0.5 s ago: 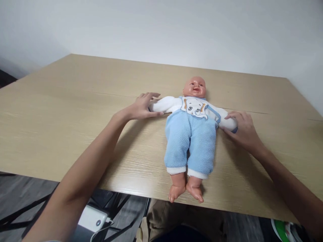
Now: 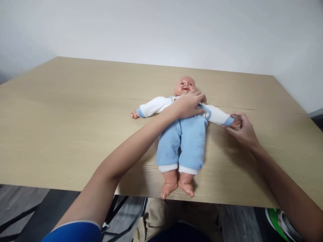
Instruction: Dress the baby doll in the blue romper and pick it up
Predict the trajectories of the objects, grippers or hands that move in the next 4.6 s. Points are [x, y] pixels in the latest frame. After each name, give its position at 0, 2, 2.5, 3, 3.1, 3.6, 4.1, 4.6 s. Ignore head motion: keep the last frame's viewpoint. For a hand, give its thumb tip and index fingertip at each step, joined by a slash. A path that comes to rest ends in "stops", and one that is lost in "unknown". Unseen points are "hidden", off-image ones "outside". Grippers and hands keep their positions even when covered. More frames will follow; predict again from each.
left hand: [203, 111]/[204, 104] [199, 99]/[196, 99] [194, 97]/[196, 95] [196, 102]/[199, 96] [197, 102]/[199, 97] [195, 101]/[198, 97] [178, 104]/[176, 98] [164, 113]/[162, 117]

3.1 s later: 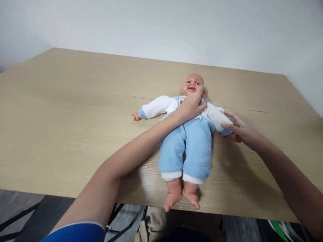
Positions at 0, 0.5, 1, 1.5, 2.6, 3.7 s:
left hand: [204, 103]/[207, 97] [203, 101]/[206, 97] [184, 105]/[182, 97] [169, 114]/[166, 118] [170, 112]/[167, 116] [219, 121]/[223, 107]
right hand: [219, 124]/[217, 114] [229, 125]/[230, 120] [218, 129]/[217, 120] [207, 122]/[214, 131] [208, 125]/[210, 124] [226, 127]/[232, 115]

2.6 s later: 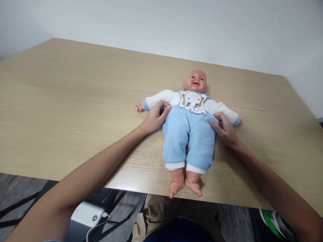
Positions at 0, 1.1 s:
left hand: [173, 106]/[169, 110] [219, 117]/[224, 103]
right hand: [209, 120]/[211, 120] [226, 123]/[232, 112]

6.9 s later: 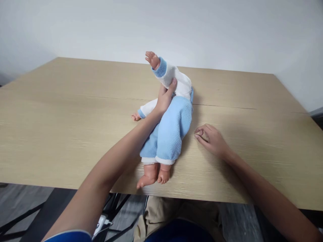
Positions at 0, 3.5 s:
baby doll in blue romper: [171, 120] outside
right hand: [197, 135]/[196, 135] outside

